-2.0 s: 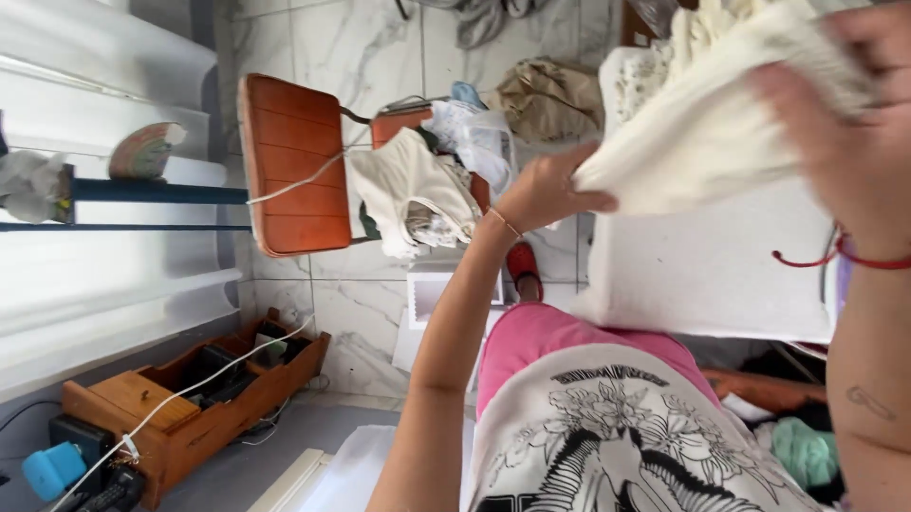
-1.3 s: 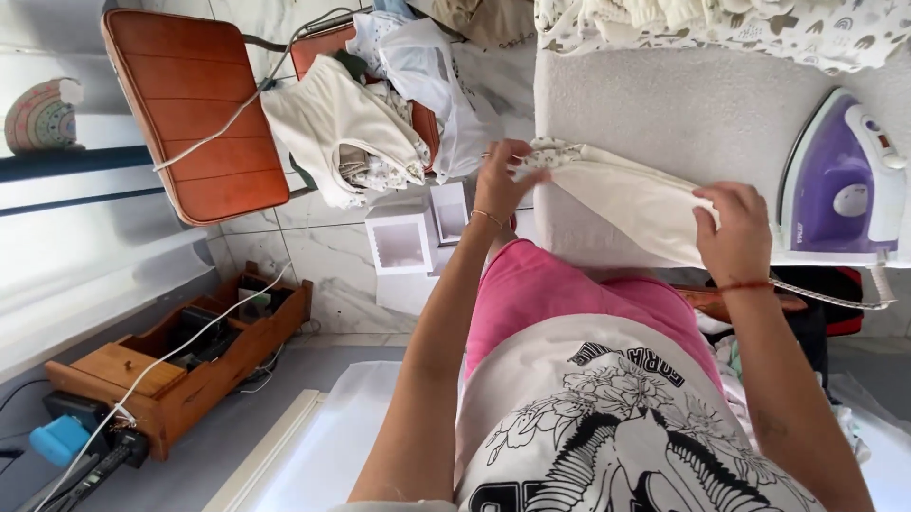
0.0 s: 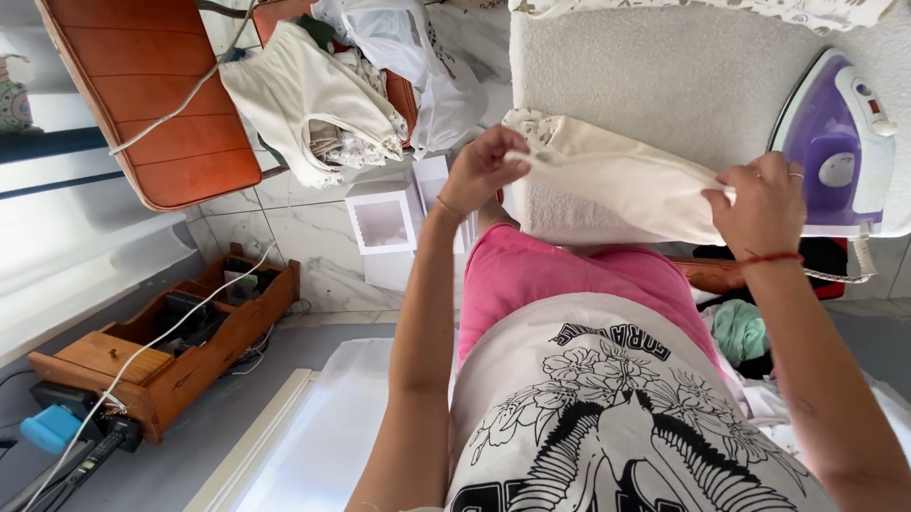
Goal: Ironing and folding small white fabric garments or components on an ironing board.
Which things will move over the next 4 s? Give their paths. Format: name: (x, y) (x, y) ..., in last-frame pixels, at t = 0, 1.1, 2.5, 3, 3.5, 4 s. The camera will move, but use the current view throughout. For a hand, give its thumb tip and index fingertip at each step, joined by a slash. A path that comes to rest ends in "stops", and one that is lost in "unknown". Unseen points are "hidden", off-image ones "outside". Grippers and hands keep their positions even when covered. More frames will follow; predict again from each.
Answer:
cream footed baby pants: (633, 178) (647, 158) (645, 168) (624, 136) (661, 155) (613, 135)
purple and white steam iron: (833, 149) (833, 149) (833, 149) (833, 149) (837, 147) (698, 167)
left hand: (528, 164)/(525, 153) (535, 72)/(533, 30) (545, 72)/(546, 76) (545, 95)/(535, 62) (616, 129)/(622, 85) (511, 43)/(508, 43)
right hand: (707, 192)/(723, 179) (675, 172)/(668, 163) (575, 56)/(579, 56) (606, 144)/(619, 100) (837, 141)/(910, 116) (683, 168)/(691, 126)

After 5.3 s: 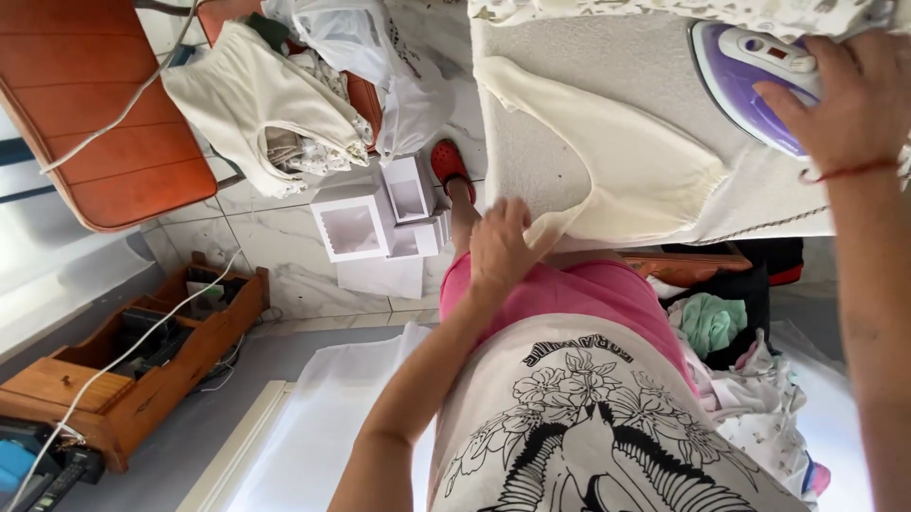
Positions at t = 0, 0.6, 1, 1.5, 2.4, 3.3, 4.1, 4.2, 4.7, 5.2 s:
cream footed baby pants: (633, 168) (723, 120) (664, 153) (651, 155) (649, 134) (663, 153) (670, 127) (677, 162) (851, 330) (840, 190)
purple and white steam iron: (769, 85) (902, 126) (902, 126) (793, 168) (580, 207) (823, 179) (795, 166) stops
left hand: (552, 227)/(523, 225) (502, 194)/(491, 180) (476, 188)/(472, 189) (456, 190)/(464, 192) (444, 195)/(452, 193) (607, 231)/(614, 231) (709, 198)/(687, 154) (678, 229)/(671, 171) (823, 365)/(824, 291) (606, 236)/(590, 212)
right hand: (759, 92)/(810, 46) (817, 143)/(836, 135) (830, 146)/(842, 149) (794, 182)/(822, 126) (553, 234)/(554, 196) (834, 164)/(865, 141) (670, 217)/(672, 220) (670, 257)/(682, 237) (840, 330)/outside unknown

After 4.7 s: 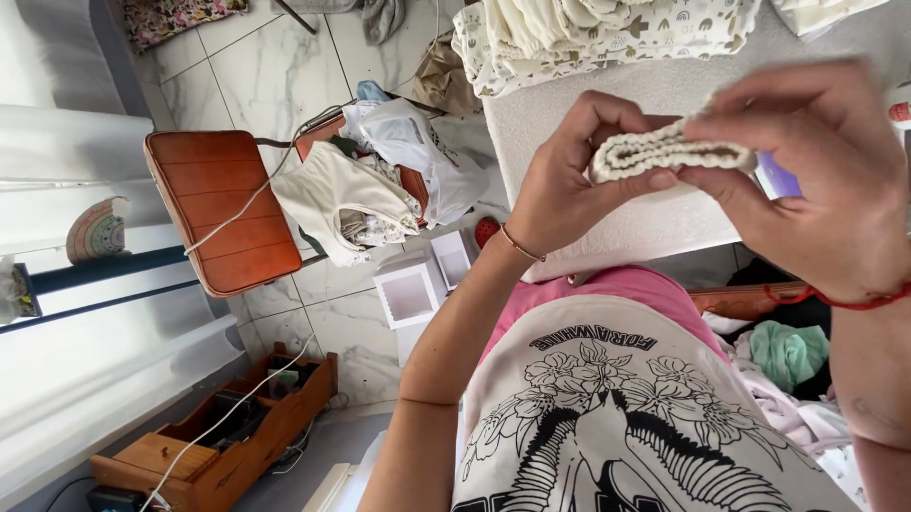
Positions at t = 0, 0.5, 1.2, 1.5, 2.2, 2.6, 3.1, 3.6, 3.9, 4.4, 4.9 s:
cream footed baby pants: (669, 151) (739, 129) (621, 189) (605, 195) (608, 193) (605, 190) (600, 193) (608, 193) (605, 190) (636, 173) (644, 190)
left hand: (669, 183)/(644, 132) (581, 207)/(570, 197) (479, 219)/(480, 206) (466, 220)/(474, 219) (486, 215)/(481, 216) (480, 210)/(486, 213) (473, 208)/(483, 216) (484, 208)/(512, 221) (482, 209)/(479, 220) (622, 207)/(627, 187) (645, 153)/(633, 153)

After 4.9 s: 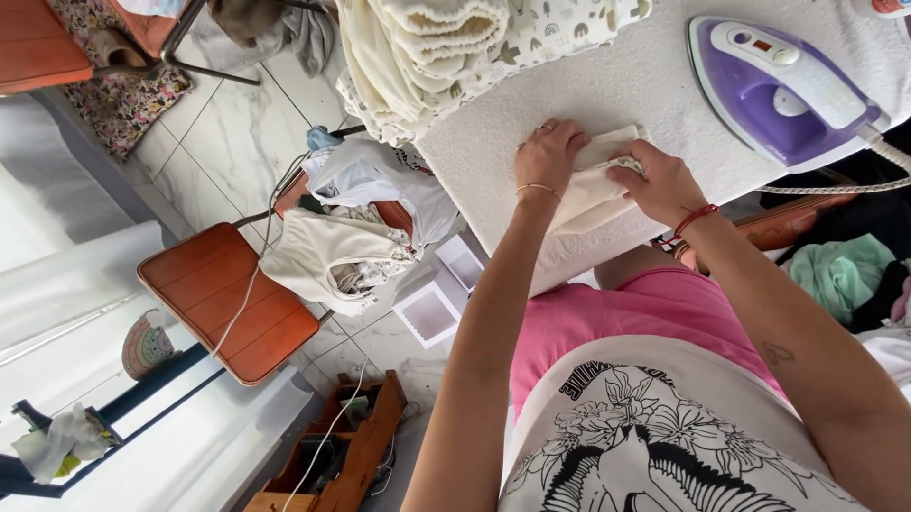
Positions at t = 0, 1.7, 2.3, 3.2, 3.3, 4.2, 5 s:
cream footed baby pants: (327, 249) (327, 249) (318, 252) (536, 238) (607, 176) (531, 179) (533, 163)
purple and white steam iron: (779, 88) hidden hidden hidden hidden (720, 125) (539, 229)
left hand: (586, 138)/(574, 140) (345, 283)/(337, 284) (257, 272)/(258, 273) (377, 255)/(370, 262) (408, 241)/(447, 230) (476, 223)/(462, 224) (465, 223)/(465, 223)
right hand: (609, 170)/(613, 157) (359, 299)/(354, 297) (335, 319)/(326, 317) unknown

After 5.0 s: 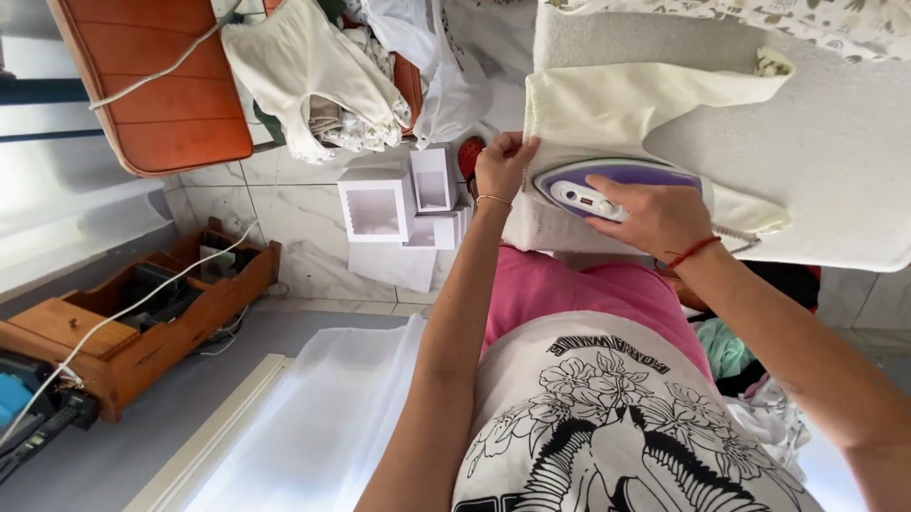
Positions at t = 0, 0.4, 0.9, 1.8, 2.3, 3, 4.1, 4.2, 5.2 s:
cream footed baby pants: (612, 125) (612, 118) (617, 145) (647, 275) (630, 283) (647, 147) (617, 137) (616, 136) (624, 132)
purple and white steam iron: (615, 192) (633, 180) (768, 239) (892, 177) (892, 177) (892, 177) (892, 177) (892, 177) (760, 239)
left hand: (537, 141)/(531, 140) (539, 136)/(533, 139) (536, 139)/(518, 133) (597, 269)/(636, 271) (602, 290)/(606, 283) (636, 71)/(601, 68) (702, 195)/(713, 182) (713, 212)/(723, 204) (612, 92)/(568, 58)
right hand: (592, 218)/(588, 181) (612, 197)/(624, 156) (762, 233)/(797, 200) (713, 228)/(708, 222) (702, 299)/(698, 293) (760, 232)/(787, 215) (728, 253)/(739, 242) (721, 248)/(725, 244) (735, 249)/(742, 214)

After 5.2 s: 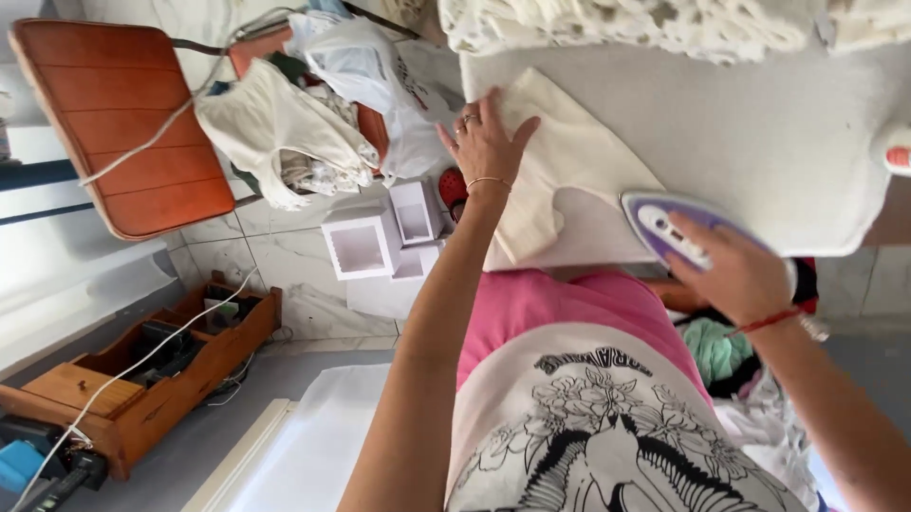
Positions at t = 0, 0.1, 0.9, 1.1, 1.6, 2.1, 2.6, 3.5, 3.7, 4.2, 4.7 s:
cream footed baby pants: (555, 154) (553, 156) (518, 152) (511, 161) (509, 151) (496, 148) (514, 161) (606, 218) (609, 255) (569, 210) (561, 209)
purple and white steam iron: (690, 239) (669, 236) (619, 192) (559, 135) (586, 143) (562, 140) (572, 129) (722, 159) stops
left hand: (537, 119)/(494, 93) (526, 118)/(505, 109) (482, 113)/(473, 120) (464, 151)/(452, 163) (478, 185)/(488, 187) (483, 209)/(482, 225) (476, 187)/(458, 193) (598, 241)/(555, 153) (564, 286)/(566, 188) (458, 190)/(446, 173) (448, 201)/(437, 198)
right hand: (669, 251)/(669, 217) (660, 249)/(664, 211) (612, 205)/(617, 163) (552, 136)/(558, 95) (580, 160)/(576, 119) (555, 185)/(527, 155) (559, 139)/(561, 98) (595, 264)/(647, 216) (604, 315)/(640, 234) (659, 230)/(676, 203) (627, 201)/(625, 194)

